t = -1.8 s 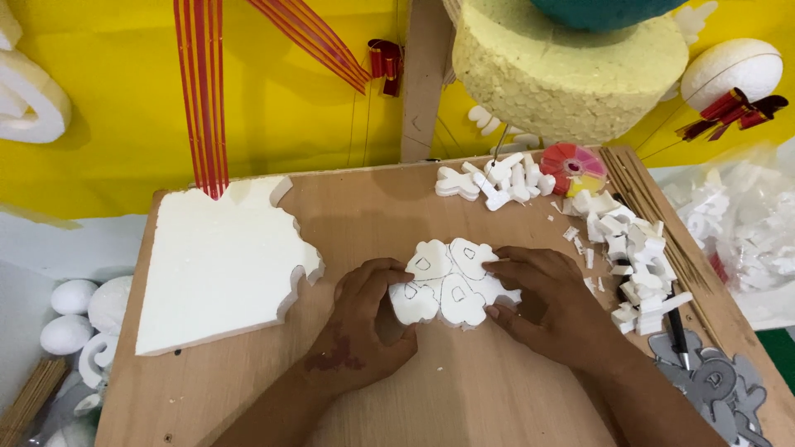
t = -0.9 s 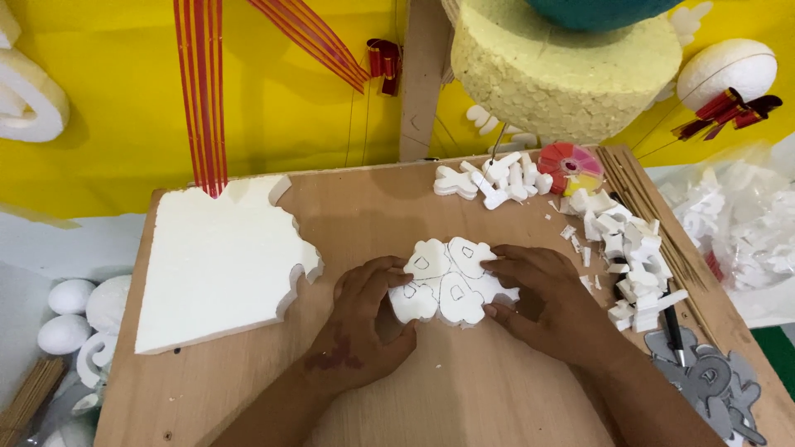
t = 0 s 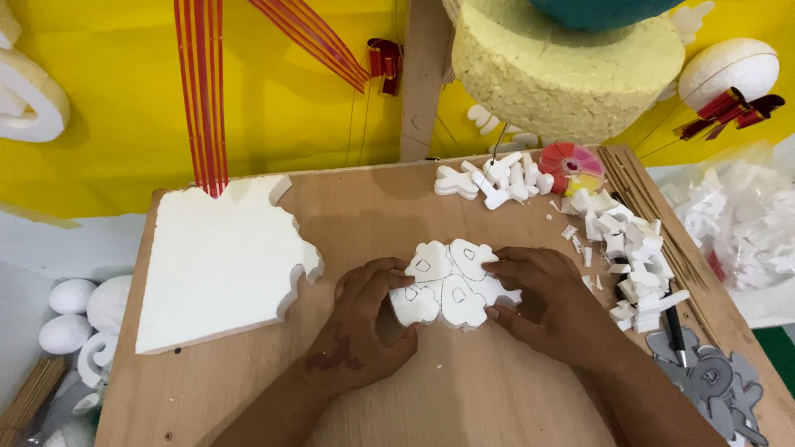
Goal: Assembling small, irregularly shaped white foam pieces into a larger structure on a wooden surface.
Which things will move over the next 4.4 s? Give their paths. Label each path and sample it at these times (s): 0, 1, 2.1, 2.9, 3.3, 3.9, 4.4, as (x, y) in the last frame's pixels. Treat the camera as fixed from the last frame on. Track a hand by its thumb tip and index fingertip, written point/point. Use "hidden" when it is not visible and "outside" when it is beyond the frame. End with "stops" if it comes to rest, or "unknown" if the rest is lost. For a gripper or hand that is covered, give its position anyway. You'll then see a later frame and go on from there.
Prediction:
left hand: (413, 332)/(409, 281) (417, 336)/(410, 285) (416, 339)/(411, 287) (417, 340)/(410, 290) (418, 340)/(410, 291) (420, 343)/(411, 293) (421, 348)/(409, 297)

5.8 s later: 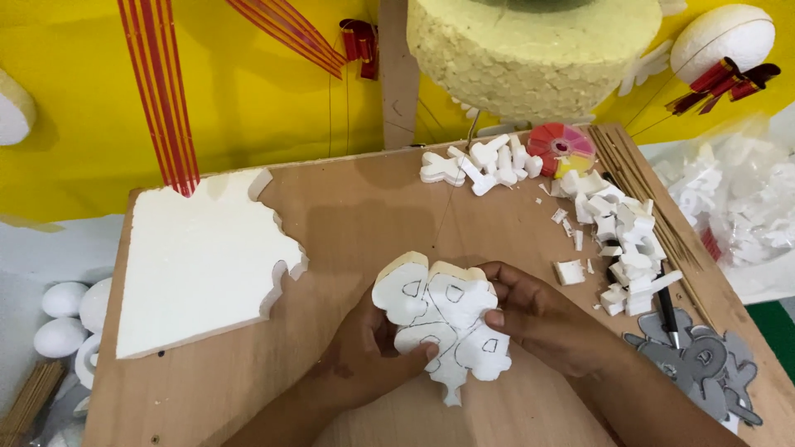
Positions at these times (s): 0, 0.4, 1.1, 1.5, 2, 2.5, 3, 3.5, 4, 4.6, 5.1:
white foam piece with traced letter outlines: (443, 320) (435, 313) (433, 318) (428, 317) (427, 319) (434, 321) (435, 325) (438, 321) (473, 335) (475, 343) (475, 323)
left hand: (433, 349)/(420, 277) (420, 333)/(414, 276) (419, 338)/(413, 279) (420, 335)/(404, 283) (418, 328)/(410, 291) (420, 337)/(419, 278) (417, 342)/(406, 263) (428, 350)/(403, 277) (417, 346)/(417, 295) (408, 313)/(406, 269) (420, 335)/(416, 281)
right hand: (485, 315)/(462, 273) (480, 310)/(472, 282) (478, 308)/(472, 281) (462, 327)/(450, 311) (454, 337)/(453, 325) (576, 225)/(574, 219) (566, 235)/(563, 225) (493, 350)/(476, 276) (521, 307)/(490, 281) (503, 319)/(484, 284) (511, 324)/(513, 289)

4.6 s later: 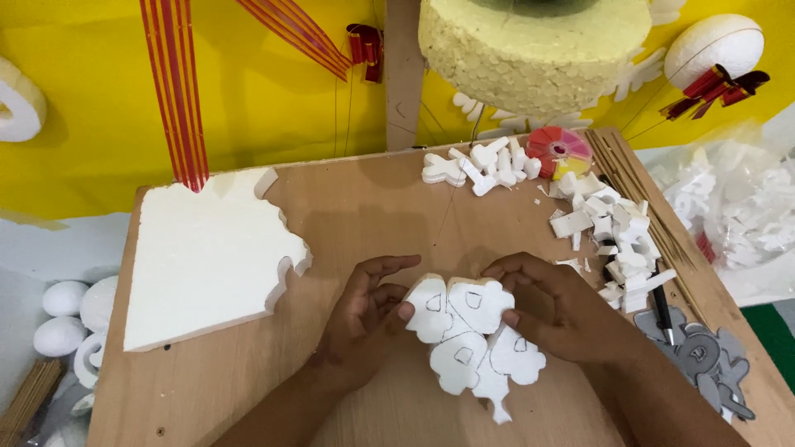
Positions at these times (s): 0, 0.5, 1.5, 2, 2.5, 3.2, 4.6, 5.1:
white foam piece with traced letter outlines: (476, 335) (476, 316) (470, 300) (459, 299) (460, 296) (460, 296) (463, 276) (461, 273)
left hand: (411, 305)/(409, 265) (423, 327)/(419, 276) (398, 308)/(398, 258) (409, 309)/(401, 268) (407, 302)/(392, 254) (414, 329)/(401, 261) (422, 322)/(422, 280) (415, 319)/(425, 291)
right hand: (503, 312)/(485, 279) (511, 318)/(513, 284) (515, 299)/(503, 242) (505, 293)/(502, 260) (504, 282)/(497, 246) (484, 358)/(471, 279) (486, 325)/(471, 261) (486, 320)/(470, 258)

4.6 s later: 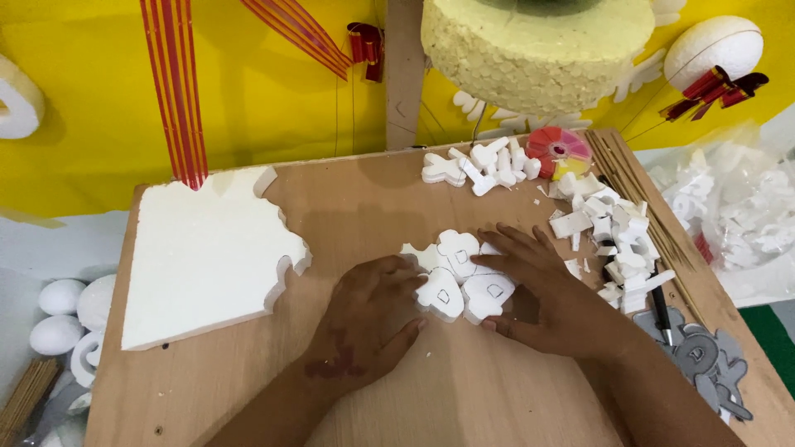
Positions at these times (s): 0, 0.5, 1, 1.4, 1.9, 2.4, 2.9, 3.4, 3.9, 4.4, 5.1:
left hand: (421, 322)/(421, 279) (414, 319)/(424, 290) (412, 317)/(424, 290) (410, 313)/(421, 294) (410, 313)/(421, 292) (411, 309)/(417, 298) (411, 311)/(418, 295) (410, 310)/(418, 294) (410, 312)/(418, 295) (410, 312)/(418, 300) (411, 312)/(418, 292)

